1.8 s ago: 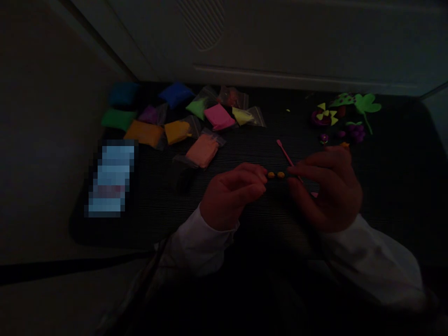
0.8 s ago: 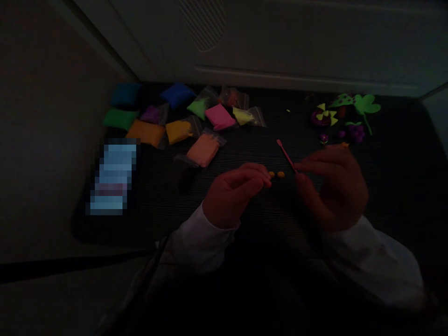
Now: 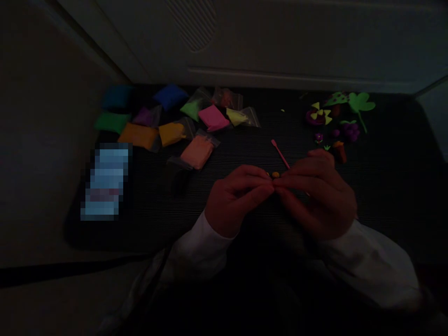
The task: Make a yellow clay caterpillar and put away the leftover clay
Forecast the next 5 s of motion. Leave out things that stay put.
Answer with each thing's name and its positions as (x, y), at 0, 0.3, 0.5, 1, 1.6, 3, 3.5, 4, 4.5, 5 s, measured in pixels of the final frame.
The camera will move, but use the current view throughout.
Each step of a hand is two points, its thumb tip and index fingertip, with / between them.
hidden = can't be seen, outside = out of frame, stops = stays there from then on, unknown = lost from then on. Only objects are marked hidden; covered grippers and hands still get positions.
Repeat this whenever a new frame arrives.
left hand: (271, 192)/(278, 189) (273, 197)/(280, 192) (272, 197)/(281, 194) (274, 200)/(282, 198) (275, 200)/(279, 197) (272, 198)/(275, 198) (272, 197)/(275, 196) (271, 197)/(274, 196) (265, 191)/(266, 190) (263, 188)/(264, 188)
right hand: (279, 190)/(278, 185) (280, 194)/(278, 187) (284, 195)/(279, 188) (283, 199)/(279, 194) (281, 197)/(280, 194) (281, 195)/(279, 192) (280, 195)/(272, 190) (282, 195)/(281, 191) (326, 171)/(321, 177) (333, 163)/(328, 180)

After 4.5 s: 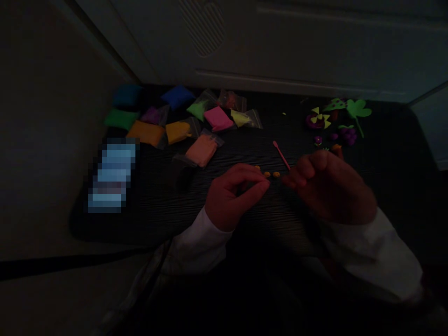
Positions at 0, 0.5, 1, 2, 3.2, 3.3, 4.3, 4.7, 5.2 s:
left hand: (267, 187)/(268, 186) (264, 184)/(266, 184) (264, 182)/(265, 184) (265, 190)/(266, 187) (246, 184)/(248, 172) (245, 183)/(248, 172) unknown
right hand: (324, 168)/(319, 173) (331, 161)/(326, 176) (333, 171)/(328, 173) (349, 163)/(339, 173) (338, 171)/(331, 176) (338, 171)/(331, 175) unknown

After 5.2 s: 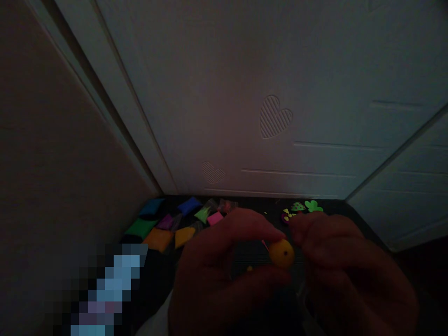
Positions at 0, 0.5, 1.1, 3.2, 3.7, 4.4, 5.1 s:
yellow clay caterpillar head: (281, 253) (284, 262) (285, 265) (265, 218) (266, 218) (268, 218) (271, 222)
left hand: (285, 276)/(282, 240) (306, 302)/(289, 249) (309, 306)/(290, 251) (265, 236)/(262, 211) (284, 238)/(277, 223) (243, 239)/(259, 222) (260, 225)/(263, 224)
right hand: (321, 280)/(319, 265) (316, 293)/(311, 275) (315, 301)/(310, 283) (276, 266)/(270, 262) (278, 238)/(289, 259) (290, 250)/(313, 300) (286, 244)/(302, 257)

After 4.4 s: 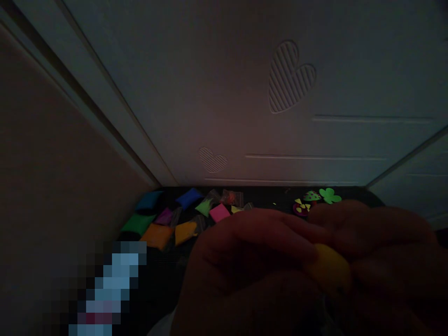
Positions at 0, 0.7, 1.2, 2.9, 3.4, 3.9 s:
yellow clay caterpillar head: hidden hidden hidden hidden (318, 247) (256, 193)
tiny black clay dot: hidden hidden hidden hidden (332, 250) (262, 192)

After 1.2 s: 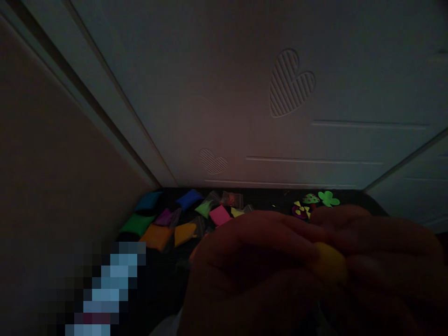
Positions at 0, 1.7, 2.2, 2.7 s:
yellow clay caterpillar head: hidden (320, 252) (317, 247) (257, 195)
tiny black clay dot: hidden hidden (331, 251) (263, 195)

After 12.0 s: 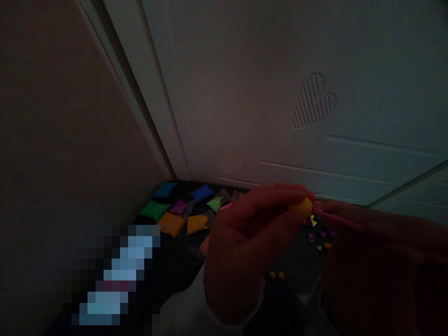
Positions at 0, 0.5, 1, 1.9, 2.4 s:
yellow clay caterpillar head: (302, 207) (290, 197) (280, 186) (252, 270) (251, 274)
thin pink sculpting tool: hidden hidden (427, 222) (286, 246) (286, 247)
tiny black clay dot: hidden (297, 197) (284, 187) hidden hidden
left hand: (301, 215)/(305, 198) (299, 211)/(294, 183) (284, 198)/(286, 175) (255, 278)/(253, 263) (253, 279)/(252, 267)

